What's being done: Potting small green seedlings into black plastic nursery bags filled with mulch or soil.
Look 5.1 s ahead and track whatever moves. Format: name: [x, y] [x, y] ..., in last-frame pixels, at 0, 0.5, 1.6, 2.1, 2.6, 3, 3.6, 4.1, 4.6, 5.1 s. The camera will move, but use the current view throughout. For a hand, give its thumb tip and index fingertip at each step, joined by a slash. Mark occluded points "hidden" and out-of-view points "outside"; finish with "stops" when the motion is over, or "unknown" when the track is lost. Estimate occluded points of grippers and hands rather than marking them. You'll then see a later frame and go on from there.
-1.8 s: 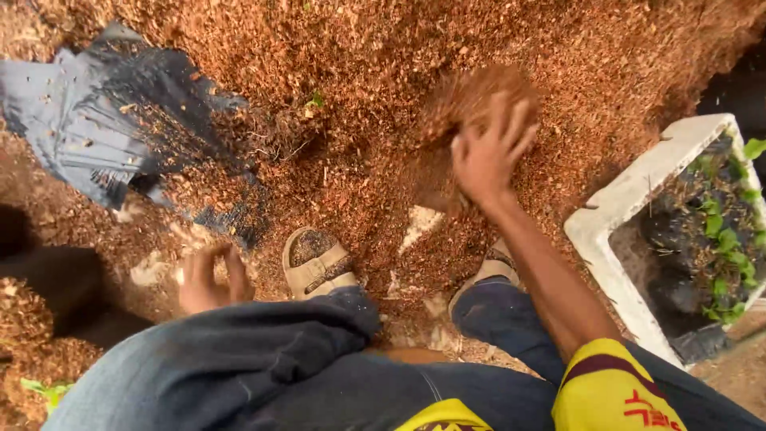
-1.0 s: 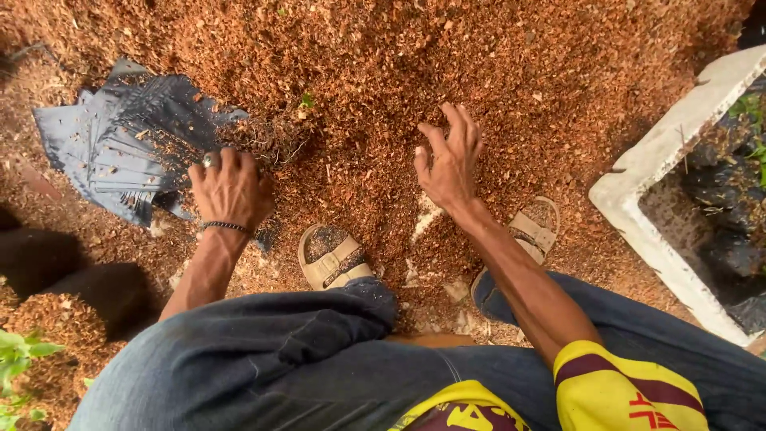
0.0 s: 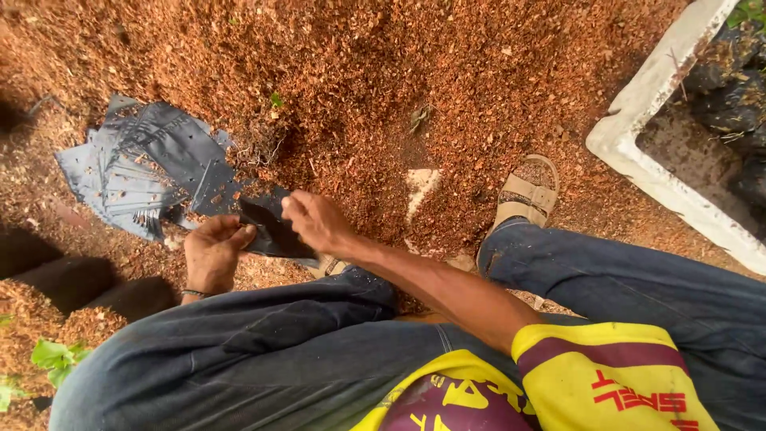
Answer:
black plastic nursery bag: [270, 223] [232, 169] [401, 115] [286, 93] [370, 103] [389, 120] [397, 133] [397, 167] [382, 159] [382, 139]
left hand: [249, 227]/[246, 219] [223, 173]/[220, 181] [359, 115]/[345, 123] [238, 116]/[227, 103] [324, 104]/[313, 80] [348, 125]/[341, 126] [369, 123]/[355, 122] [373, 135]/[367, 112] [360, 125]/[353, 126] [339, 122]/[338, 129]
right hand: [285, 200]/[291, 217] [264, 160]/[262, 165] [377, 136]/[371, 144] [365, 149]/[369, 154] [435, 129]/[431, 113] [486, 86]/[456, 61] [439, 113]/[433, 110] [406, 149]/[409, 134] [408, 129]/[394, 121] [479, 44]/outside

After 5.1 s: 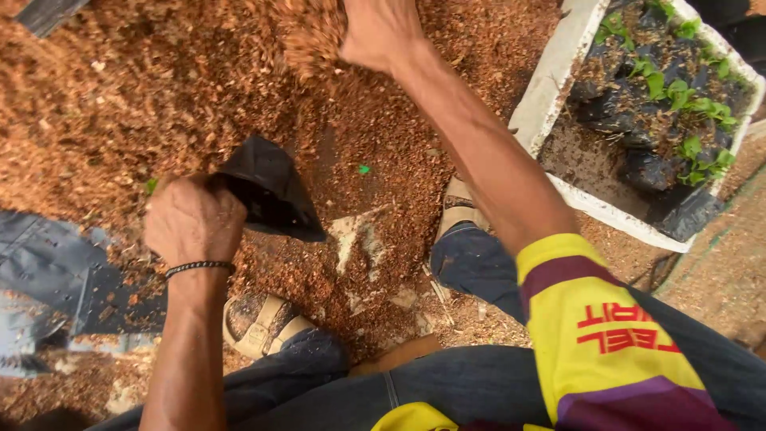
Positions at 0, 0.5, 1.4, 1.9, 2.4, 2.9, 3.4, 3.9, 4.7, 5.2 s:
black plastic nursery bag: [266, 189] [301, 176] [293, 142] [290, 186] [286, 171] [261, 195] [264, 171] [264, 179] [286, 186] [286, 192]
left hand: [211, 182]/[212, 188] [279, 171]/[246, 129] [259, 196]/[242, 174] [289, 200]/[244, 157] [257, 178]/[249, 155] [228, 184]/[225, 184] [247, 204]/[231, 202] [250, 206]/[250, 211] [252, 192]/[224, 185] [248, 199]/[232, 192]
right hand: [344, 77]/[313, 4] [360, 171]/[351, 130] [293, 181]/[289, 178] [423, 49]/[473, 26] [348, 168]/[356, 149] [271, 175]/[267, 162] [273, 202]/[258, 198] [260, 177]/[257, 176] [268, 186]/[264, 191] [261, 189]/[270, 198]

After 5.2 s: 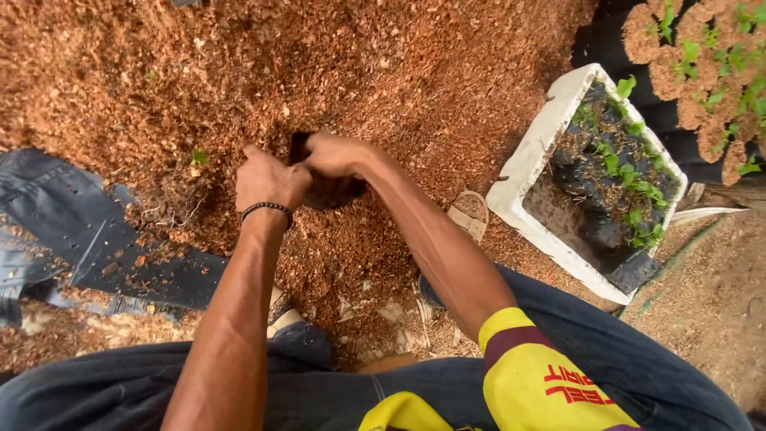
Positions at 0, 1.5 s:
left hand: [289, 177]/[272, 169] [332, 214]/[267, 177]
right hand: [306, 170]/[307, 182] [359, 119]/[376, 54]

